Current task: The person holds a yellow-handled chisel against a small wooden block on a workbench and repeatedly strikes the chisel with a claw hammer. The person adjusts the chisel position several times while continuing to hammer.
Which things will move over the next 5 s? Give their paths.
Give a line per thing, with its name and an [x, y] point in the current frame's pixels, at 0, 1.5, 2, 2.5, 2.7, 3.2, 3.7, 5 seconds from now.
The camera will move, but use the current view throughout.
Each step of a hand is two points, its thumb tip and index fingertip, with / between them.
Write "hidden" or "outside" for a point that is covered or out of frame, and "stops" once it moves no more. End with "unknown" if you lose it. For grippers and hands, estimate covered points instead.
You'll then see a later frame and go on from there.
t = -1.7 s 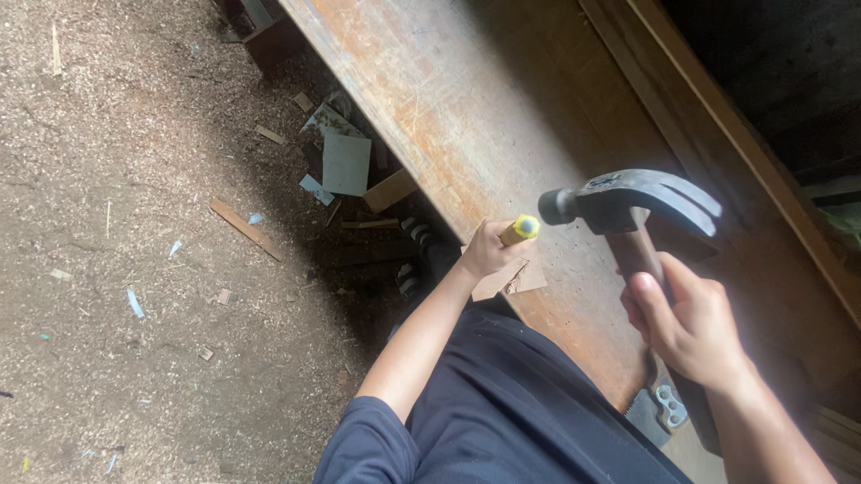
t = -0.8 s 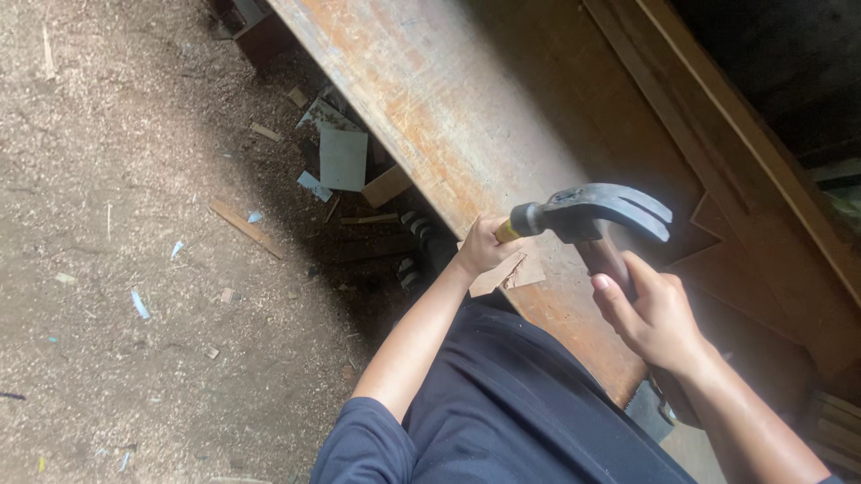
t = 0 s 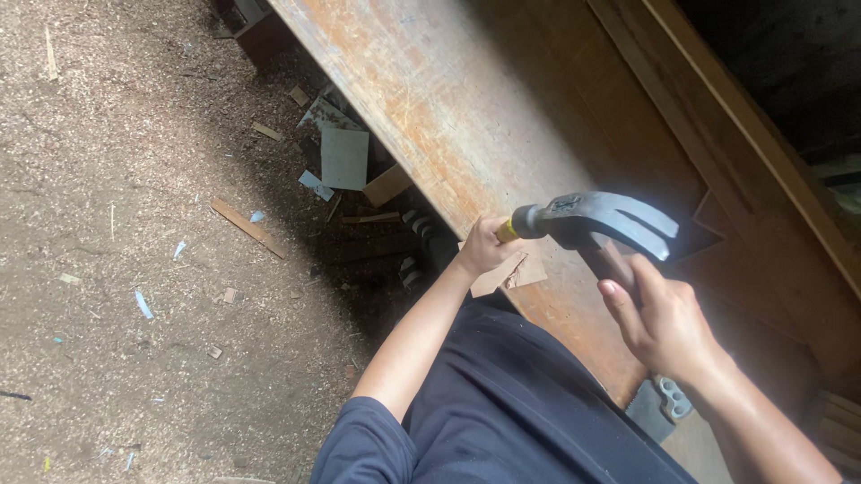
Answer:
yellow-handled chisel: [506, 233] [515, 234] [506, 234] [446, 203] [405, 205] [484, 231] [496, 228] [529, 238]
claw hammer: [613, 265] [776, 356] [598, 268] [569, 300] [567, 303] [563, 302] [567, 299] [638, 279]
left hand: [523, 240]/[515, 237] [528, 240]/[514, 245] [527, 239]/[519, 245] [475, 202]/[466, 218] [417, 187]/[416, 205] [511, 239]/[496, 246] [519, 243]/[509, 238] [547, 247]/[542, 236]
right hand: [609, 291]/[615, 282] [802, 385]/[745, 327] [589, 262]/[587, 277] [560, 302]/[559, 313] [557, 306]/[554, 311] [555, 307]/[550, 298] [559, 307]/[557, 311] [628, 299]/[622, 284]

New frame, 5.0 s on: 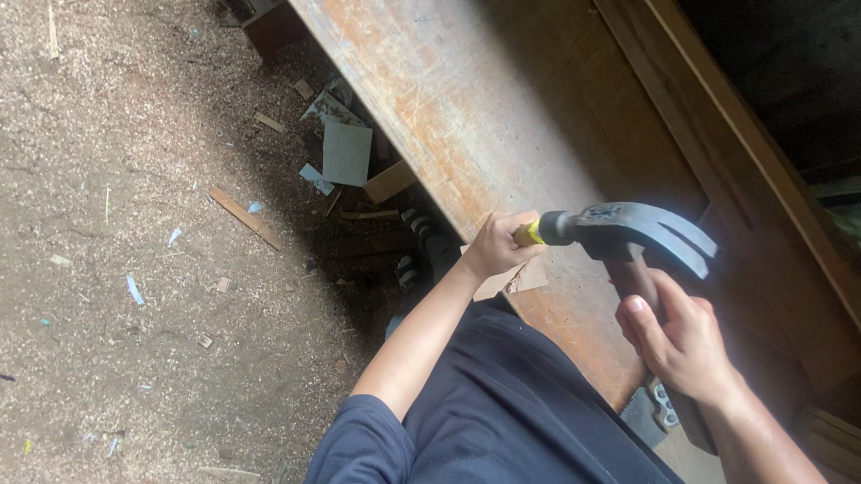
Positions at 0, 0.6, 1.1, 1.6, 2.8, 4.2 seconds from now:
yellow-handled chisel: [527, 234] [523, 231] [544, 241] hidden [471, 210] hidden
claw hammer: [635, 280] [647, 290] [663, 277] [611, 280] [554, 278] [596, 268]
left hand: [545, 244]/[541, 233] [540, 237]/[529, 232] [554, 249]/[544, 242] [548, 245]/[543, 239] [501, 206]/[491, 215] [534, 236]/[526, 225]
right hand: [624, 299]/[619, 284] [621, 308]/[631, 300] [652, 291]/[638, 284] [621, 303]/[627, 292] [546, 285]/[546, 283] [592, 290]/[597, 254]

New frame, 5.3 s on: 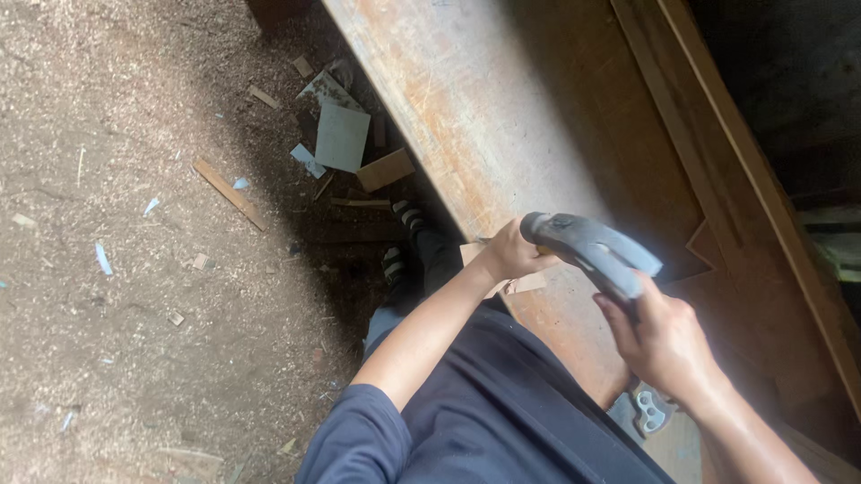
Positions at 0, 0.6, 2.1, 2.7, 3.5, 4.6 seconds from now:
yellow-handled chisel: hidden [544, 240] [530, 243] [480, 235] [479, 210] [523, 234]
claw hammer: [612, 280] [736, 292] [623, 271] [560, 305] [547, 290] [557, 286]
left hand: [565, 252]/[556, 238] [554, 246]/[543, 245] [546, 247]/[536, 244] [512, 234]/[502, 241] [509, 203]/[500, 216] [548, 240]/[525, 245]
right hand: [605, 302]/[617, 273] [727, 319]/[707, 295] [612, 277]/[611, 284] [556, 310]/[546, 309] [542, 294]/[534, 293] [554, 291]/[545, 295]

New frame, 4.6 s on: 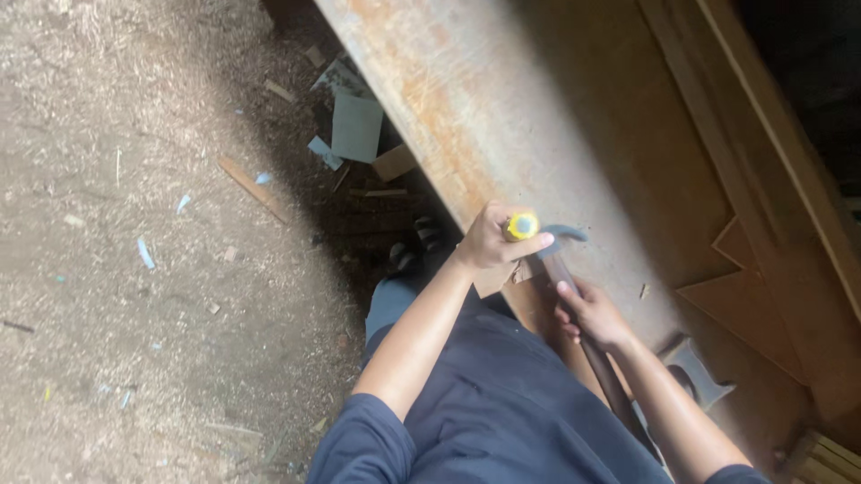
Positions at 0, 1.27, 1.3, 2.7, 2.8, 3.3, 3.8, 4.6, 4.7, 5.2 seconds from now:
claw hammer: [561, 278] [754, 306] [790, 311] [644, 260] [644, 267] [770, 361] [686, 275] [618, 262] [646, 259] [564, 284]
left hand: [544, 236]/[521, 241] [541, 228]/[525, 232] [541, 228]/[522, 235] [536, 237]/[529, 236] [538, 237]/[528, 237] [538, 232]/[520, 237] [542, 234]/[525, 237] [544, 241]/[544, 233] [548, 240]/[535, 243] [546, 239]/[528, 241]
right hand: [558, 284]/[548, 287] [700, 328]/[694, 308] [728, 340]/[710, 320] [629, 287]/[645, 258] [627, 283]/[639, 256] [790, 348]/[773, 357] [672, 295]/[682, 268] [635, 293]/[640, 277] [633, 281]/[636, 250] [552, 283]/[552, 289]

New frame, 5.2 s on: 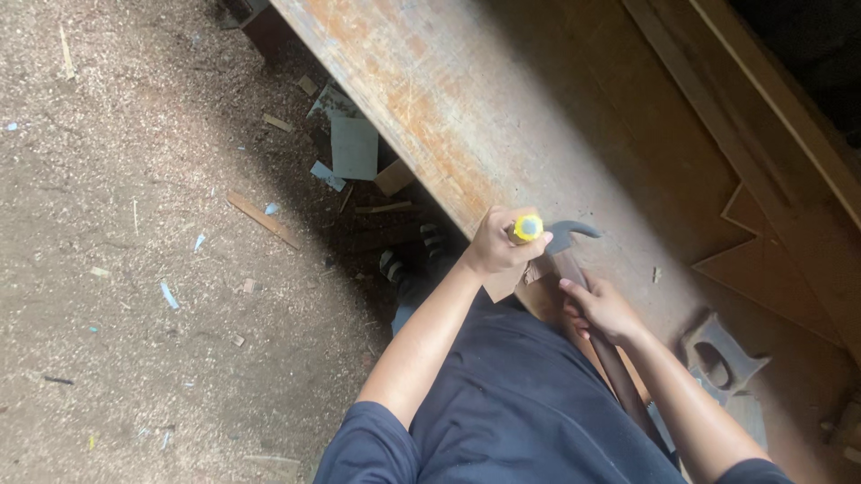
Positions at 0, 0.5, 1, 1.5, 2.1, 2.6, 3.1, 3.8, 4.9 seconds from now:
yellow-handled chisel: [523, 231] [457, 199] [436, 213] [498, 217] [525, 223] [538, 231] [537, 228] [539, 229] [543, 236]
claw hammer: [574, 280] [567, 284] [567, 283] [564, 284] [569, 284] [837, 291] [622, 282] [716, 254] [656, 264]
left hand: [546, 236]/[529, 240] [485, 194]/[472, 206] [445, 196]/[438, 214] [533, 220]/[524, 232] [558, 228]/[546, 240] [565, 234]/[540, 244] [564, 235]/[548, 235] [567, 238]/[550, 246] [570, 242]/[567, 234]
right hand: [561, 280]/[563, 287] [557, 289]/[553, 286] [557, 286]/[555, 293] [557, 303]/[552, 283] [556, 299]/[554, 285] outside/[795, 272] [614, 307]/[629, 284] [654, 292]/[664, 265] [653, 280]/[662, 255]

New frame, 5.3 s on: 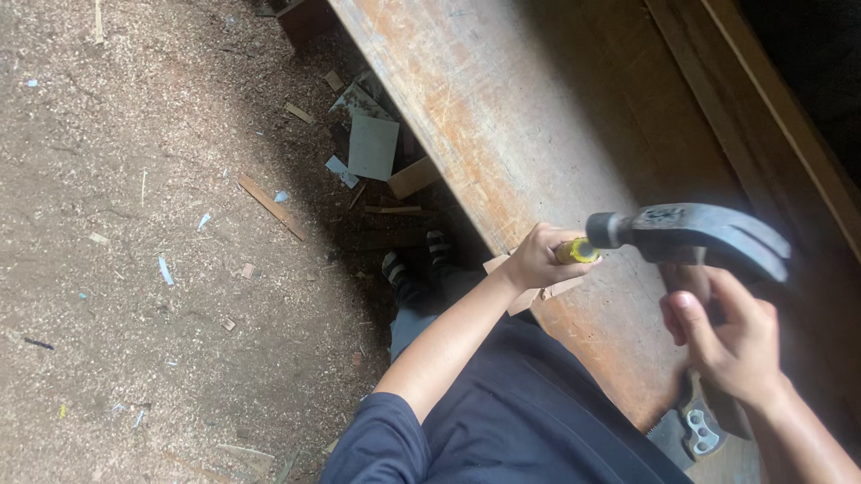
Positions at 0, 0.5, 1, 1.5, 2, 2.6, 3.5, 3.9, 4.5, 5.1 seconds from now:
yellow-handled chisel: [572, 251] [575, 250] [575, 249] [574, 251] [574, 252] [566, 248] [508, 250] [450, 230] [532, 243] [569, 268]
claw hammer: [687, 280] [749, 299] [731, 295] [757, 313] [746, 304] [660, 315] [599, 315] [590, 318] [578, 321] [591, 315]
left hand: [597, 266]/[594, 259] [596, 260]/[591, 258] [597, 259]/[590, 261] [595, 263]/[590, 261] [594, 265]/[589, 263] [590, 277]/[586, 257] [541, 250]/[539, 257] [467, 218]/[453, 232] [571, 246]/[558, 257] [596, 282]/[575, 283]
right hand: [682, 295]/[680, 281] [675, 327]/[676, 308] [728, 308]/[713, 296] [677, 334]/[680, 307] [742, 317]/[729, 302] [643, 329]/[654, 302] [594, 319]/[586, 327] [586, 322]/[576, 321] [575, 326]/[566, 329] [587, 318]/[579, 320]

